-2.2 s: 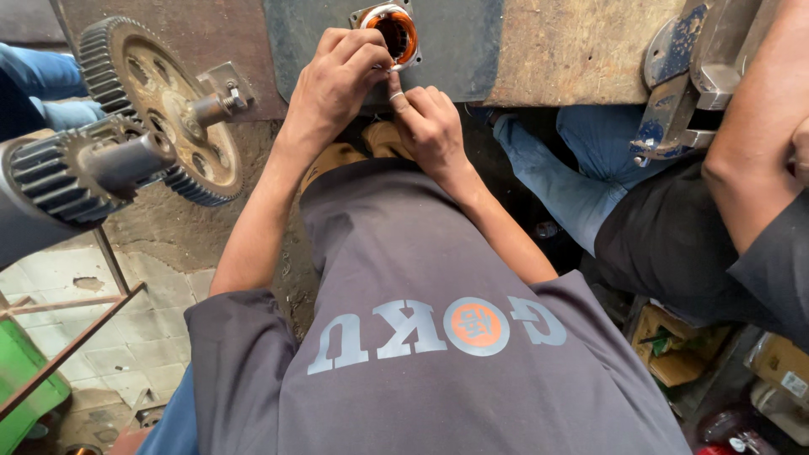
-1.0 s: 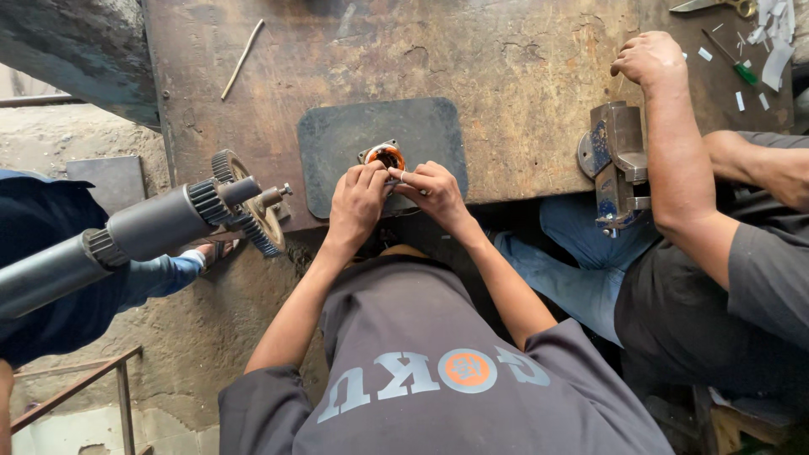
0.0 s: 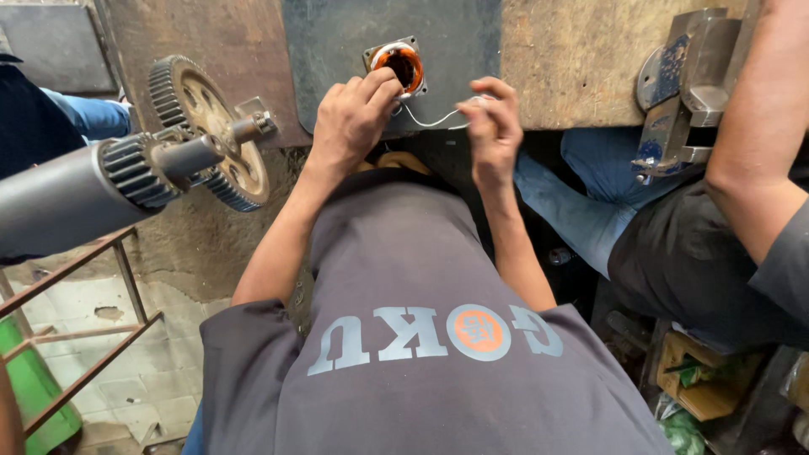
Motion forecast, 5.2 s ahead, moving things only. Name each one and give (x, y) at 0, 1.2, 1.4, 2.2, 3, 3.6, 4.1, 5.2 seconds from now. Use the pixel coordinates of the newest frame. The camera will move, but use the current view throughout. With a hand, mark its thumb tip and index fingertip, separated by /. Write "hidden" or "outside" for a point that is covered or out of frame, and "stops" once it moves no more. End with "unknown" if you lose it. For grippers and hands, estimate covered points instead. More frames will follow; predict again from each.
motor stator with copper windings: (397, 68) (405, 79) (405, 79) (405, 79) (405, 79) (398, 65) (413, 98) (443, 102)
white lacing string: (430, 124) (458, 218) (430, 168) (485, 205) (471, 159) (461, 144) (457, 139) (467, 210)
copper wire needle: hidden hidden hidden (504, 190) (458, 129) hidden hidden hidden
left hand: (391, 101)/(393, 87) (450, 215)/(462, 169) (485, 251)/(497, 217) (482, 185)/(468, 163) (426, 161)/(414, 148) (441, 145)/(401, 108) (432, 164)/(443, 151) (434, 147)/(436, 127)
right hand: (470, 118)/(468, 115) (509, 269)/(510, 270) (494, 243)/(500, 234) (514, 194)/(523, 189) (476, 132)/(471, 120) (452, 133)/(438, 114) (440, 125)/(431, 113) (513, 257)/(510, 255)

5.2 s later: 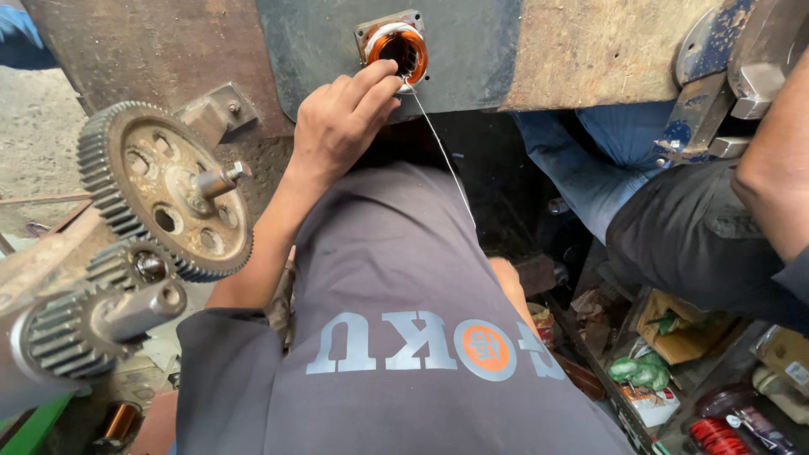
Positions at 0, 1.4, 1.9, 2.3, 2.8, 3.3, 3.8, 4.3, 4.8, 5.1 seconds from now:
motor stator with copper windings: (394, 52) (395, 55) (377, 58) (381, 57) (377, 56) (380, 56) (385, 53) stops
white lacing string: (445, 154) (428, 101) (415, 102) (414, 101) (415, 90) (445, 98) (424, 61) (418, 62) (416, 75) (416, 74)
left hand: (393, 99)/(393, 76) (399, 91)/(399, 68) (406, 86)/(391, 67) (407, 85)/(394, 72) (397, 86)/(395, 68) (400, 84)/(396, 70) (394, 88)/(396, 69) (398, 78)/(398, 68) (399, 80)/(398, 70) (395, 87)/(399, 78)
right hand: (492, 209)/(489, 206) (427, 79)/(423, 60) (412, 67)/(403, 63) (425, 79)/(432, 60) (422, 102)/(409, 109) (451, 115)/(437, 125) (423, 81)/(411, 51) (420, 71)/(405, 54) (419, 82)/(421, 89) (427, 83)/(436, 86)

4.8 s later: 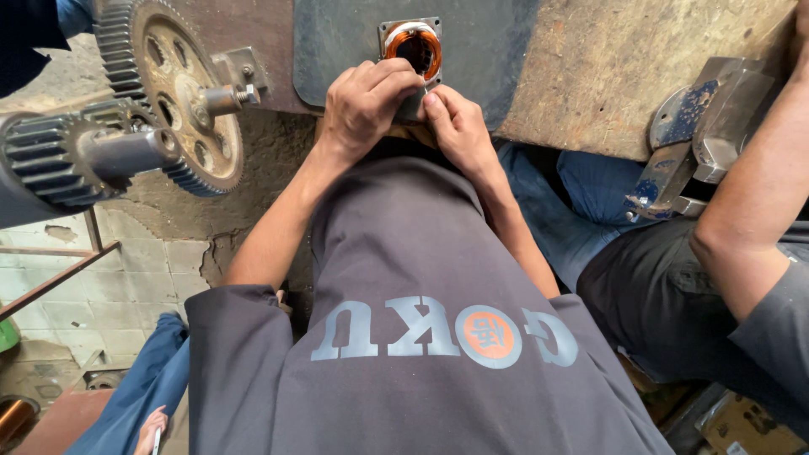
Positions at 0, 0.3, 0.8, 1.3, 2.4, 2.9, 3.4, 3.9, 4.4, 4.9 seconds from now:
motor stator with copper windings: (412, 49) (413, 54) (414, 47) (418, 33) (409, 45) (405, 34) (395, 35) (391, 50) stops
white lacing string: (427, 88) (427, 88) (438, 71) (452, 68) (463, 211) (488, 302) (471, 237) (432, 86) stops
copper wire needle: hidden hidden hidden hidden (498, 234) (483, 199) (461, 148) (426, 65) (421, 67) (413, 61)
left hand: (412, 87)/(414, 78) (406, 95)/(412, 86) (401, 91)/(413, 79) (408, 79)/(412, 57) (392, 83)/(416, 60) (389, 72)/(410, 48) (383, 71)/(389, 54) (380, 89)/(376, 62) (372, 86)/(381, 68) (372, 80)/(383, 68)
right hand: (428, 97)/(428, 104) (434, 99)/(442, 104) (427, 87)/(429, 60) (424, 87)/(438, 62) (547, 318)/(550, 315) outside unknown

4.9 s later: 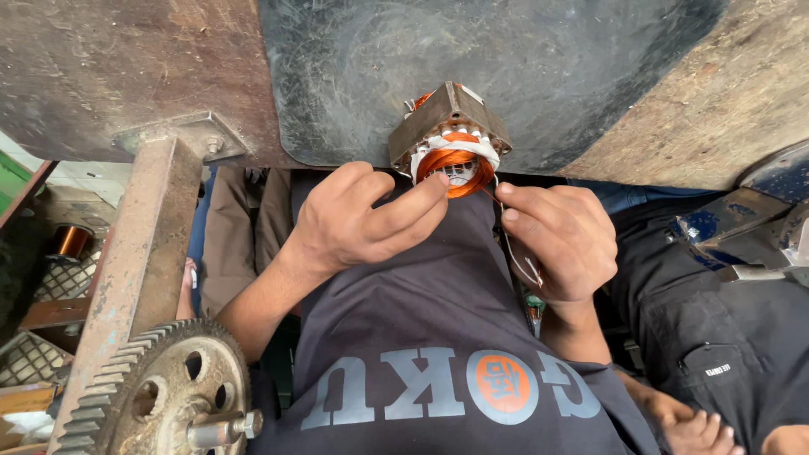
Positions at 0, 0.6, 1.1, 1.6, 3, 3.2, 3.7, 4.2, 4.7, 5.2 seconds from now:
motor stator with copper windings: (450, 139) (455, 138) (456, 131) (448, 127) (450, 148) (434, 165) (435, 171) (466, 214) (464, 211) (457, 208)
white lacing string: (516, 255) (482, 232) (480, 228) (464, 226) (471, 237) (479, 241) (479, 267) (469, 243) (484, 222) (462, 240)
copper wire needle: (490, 192) hidden hidden hidden (476, 231) (489, 260) (489, 273) (490, 286) (497, 247) (499, 264)
left hand: (419, 192)/(439, 191) (424, 200)/(428, 200) (426, 198)/(430, 198) (420, 188)/(411, 192) (417, 205)/(418, 203) (418, 197)/(426, 197) (435, 198)/(436, 194) (440, 210)/(449, 220) (438, 212)/(446, 220) (441, 214)/(448, 226)
right hand: (500, 206)/(515, 212) (479, 196)/(504, 204) (476, 196)/(502, 202) (480, 195)/(493, 199) (479, 206)/(473, 200) (478, 222)/(477, 218) (486, 256)/(480, 264) (563, 257)/(573, 263) (460, 210)/(468, 223) (458, 253)/(462, 254)

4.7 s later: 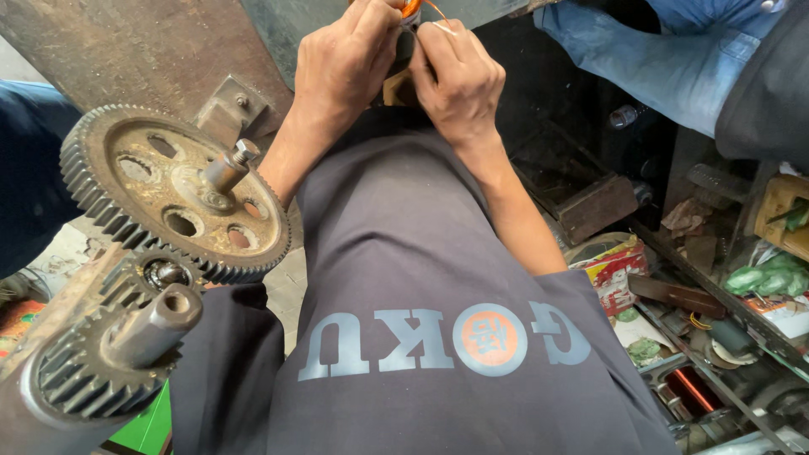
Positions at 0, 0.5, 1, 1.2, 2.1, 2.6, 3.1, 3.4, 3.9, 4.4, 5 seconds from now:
motor stator with copper windings: (407, 10) (395, 3) (409, 2) outside outside outside outside outside outside outside outside
white lacing string: (442, 29) (422, 43) (440, 33) (495, 85) (408, 50) (442, 59) (424, 15) (450, 10) (422, 27) outside outside
copper wire needle: (434, 8) (472, 58) (470, 67) hidden hidden hidden hidden hidden hidden hidden hidden
left hand: (393, 30)/(392, 20) (395, 27)/(393, 19) (395, 29)/(396, 2) (390, 22)/(391, 2) (386, 27)/(395, 4) (390, 30)/(391, 7) (393, 21)/(397, 3) (392, 23)/(399, 5) (392, 25)/(397, 11) (387, 19)/outside (401, 16)/outside
right hand: (420, 32)/(424, 31) (519, 183)/(523, 181) (498, 94)/(493, 80) (560, 160)/(561, 156) (438, 72)/(441, 66) (474, 115)/(478, 113) (427, 32)/(431, 12) (489, 22)/(465, 46) (476, 59)/(467, 63) (424, 3)/outside outside

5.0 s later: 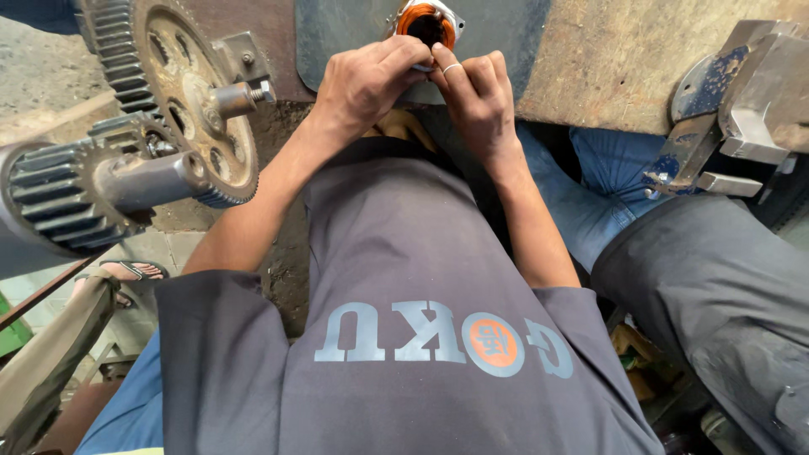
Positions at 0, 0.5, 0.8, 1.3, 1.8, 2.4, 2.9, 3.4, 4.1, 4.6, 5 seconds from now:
motor stator with copper windings: (426, 27) (427, 28) (429, 29) (427, 28) (432, 22) (436, 18) (433, 16) (427, 14) (433, 14) (420, 20) (410, 24)
white lacing string: (450, 67) (448, 63) (450, 60) (450, 60) (451, 55) (452, 50) (450, 48) (439, 58) (441, 57) (473, 130) (468, 210)
left hand: (427, 72)/(425, 53) (422, 71)/(425, 53) (429, 61)/(425, 51) (418, 67)/(415, 58) (413, 66)/(427, 48) (418, 65)/(425, 36) (409, 67)/(425, 44) (407, 59)/(426, 35) (428, 62)/(432, 40) (406, 56)/(414, 39) (393, 60)/(405, 41)
right hand: (438, 67)/(439, 47) (436, 67)/(440, 48) (435, 69)/(438, 50) (434, 67)/(439, 48) (436, 63)/(441, 42) (432, 57)/(441, 38) (433, 57)/(441, 39) (450, 61)/(451, 64) (442, 61)/(453, 66) (535, 193)/(533, 190) (556, 316)/(556, 320)

